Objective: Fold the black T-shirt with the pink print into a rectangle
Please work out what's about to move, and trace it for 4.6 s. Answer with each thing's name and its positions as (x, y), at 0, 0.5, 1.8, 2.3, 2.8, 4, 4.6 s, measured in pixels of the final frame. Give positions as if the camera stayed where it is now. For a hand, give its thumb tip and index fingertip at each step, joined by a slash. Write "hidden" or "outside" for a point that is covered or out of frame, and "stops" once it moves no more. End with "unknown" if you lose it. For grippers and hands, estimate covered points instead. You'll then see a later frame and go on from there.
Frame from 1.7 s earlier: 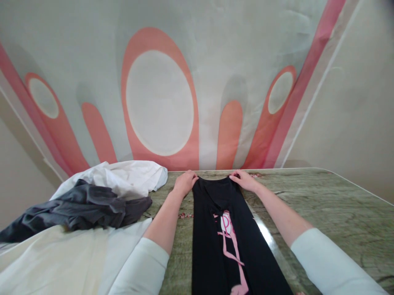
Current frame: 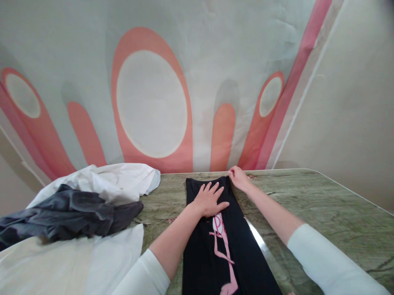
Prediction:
left hand: (229, 204)/(225, 188) (227, 202)/(224, 188) (225, 187)/(223, 181) (222, 187)/(221, 182) (216, 184)/(220, 182) (189, 182)/(188, 183) (187, 181)/(186, 180)
right hand: (230, 172)/(229, 173) (231, 197)/(227, 194) (234, 194)/(230, 184) (230, 185)/(227, 176) (227, 191)/(225, 180) (184, 225)/(187, 224) (185, 218)/(188, 222)

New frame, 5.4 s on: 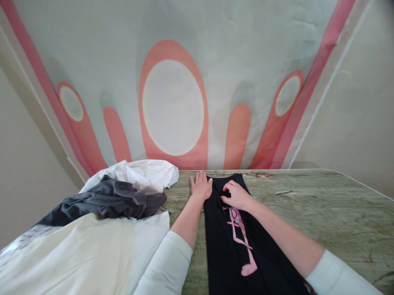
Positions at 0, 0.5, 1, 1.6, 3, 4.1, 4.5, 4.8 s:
left hand: (210, 179)/(206, 173) (214, 186)/(211, 178) (203, 182)/(204, 175) (203, 179)/(209, 175) (203, 175)/(207, 174) (205, 177)/(207, 173) (204, 176)/(205, 172) (216, 189)/(212, 182)
right hand: (223, 197)/(224, 192) (231, 188)/(232, 189) (247, 179)/(249, 179) (223, 184)/(226, 176) (227, 179)/(227, 174) (230, 181)/(225, 179) stops

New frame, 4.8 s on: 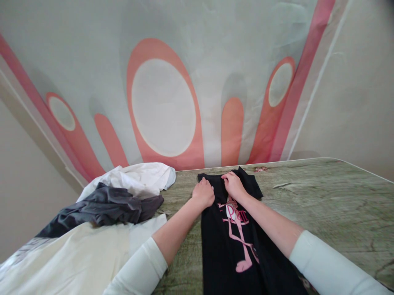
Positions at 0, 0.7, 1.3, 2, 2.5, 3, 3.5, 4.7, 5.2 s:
black T-shirt with pink print: (238, 228) (237, 226) (238, 227) (237, 227) (237, 228) (238, 228) (238, 227) (238, 223) (233, 215)
left hand: (213, 188)/(209, 181) (206, 185)/(205, 176) (207, 184)/(204, 177) (214, 190)/(209, 182) (214, 190)/(209, 181) (215, 191)/(209, 182) (214, 190)/(208, 181) (209, 184)/(206, 176) (210, 179)/(208, 173)
right hand: (226, 179)/(221, 179) (224, 178)/(221, 178) (225, 182)/(222, 176) (225, 201)/(222, 202) (229, 189)/(228, 192) (224, 181)/(221, 177) (219, 182)/(215, 180) (215, 193)/(212, 184) (213, 187)/(211, 179)

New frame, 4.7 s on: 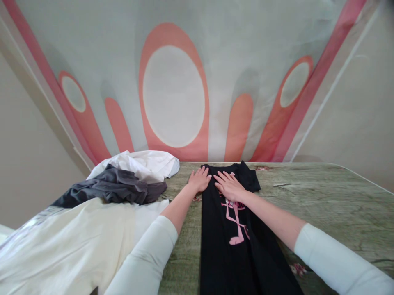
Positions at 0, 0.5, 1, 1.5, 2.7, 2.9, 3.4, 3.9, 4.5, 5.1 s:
black T-shirt with pink print: (235, 214) (232, 206) stops
left hand: (211, 175)/(209, 168) (213, 171)/(211, 166) (212, 180)/(211, 171) (224, 194)/(219, 189) (222, 192)/(216, 181) (222, 192)/(216, 181) unknown
right hand: (216, 184)/(214, 176) (215, 179)/(214, 171) (220, 176)/(217, 172) (220, 177)/(218, 173) (228, 182)/(228, 185) (227, 182)/(224, 183) (226, 182)/(225, 183) (228, 184)/(226, 185) (223, 177)/(218, 175) (223, 181)/(218, 176)

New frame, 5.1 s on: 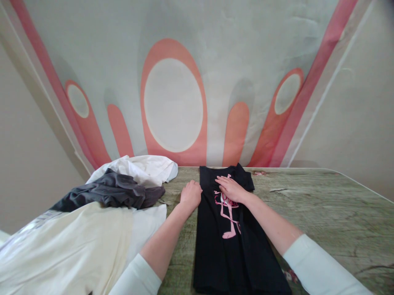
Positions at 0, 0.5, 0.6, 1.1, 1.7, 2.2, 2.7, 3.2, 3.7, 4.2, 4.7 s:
left hand: (201, 190)/(200, 190) (218, 203)/(215, 191) (219, 209)/(217, 194) (224, 244)/(221, 217) (222, 265)/(224, 233) (232, 192)/(227, 183) (231, 193)/(229, 185) (216, 183)/(211, 169) (225, 186)/(222, 176) (226, 186)/(223, 177) (227, 187)/(224, 179)

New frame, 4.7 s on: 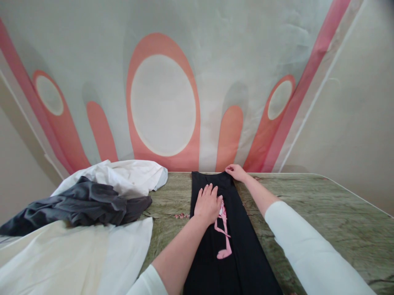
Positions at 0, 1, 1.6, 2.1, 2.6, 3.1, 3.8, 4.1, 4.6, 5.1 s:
left hand: (221, 197)/(218, 187) (211, 178)/(207, 173) (218, 172)/(216, 171) (219, 173)/(221, 173) (216, 177)/(215, 172) (216, 180)/(211, 169) (216, 181)/(220, 175) (227, 187)/(230, 183) (228, 188)/(229, 182) (228, 188)/(228, 181)
right hand: (226, 171)/(225, 171) (230, 185)/(228, 177) (230, 185)/(228, 180) (228, 196)/(226, 178) (232, 200)/(231, 196) (233, 173)/(228, 168) (232, 174)/(231, 169) (232, 196)/(226, 188) (237, 186)/(236, 188) (231, 177)/(234, 177)

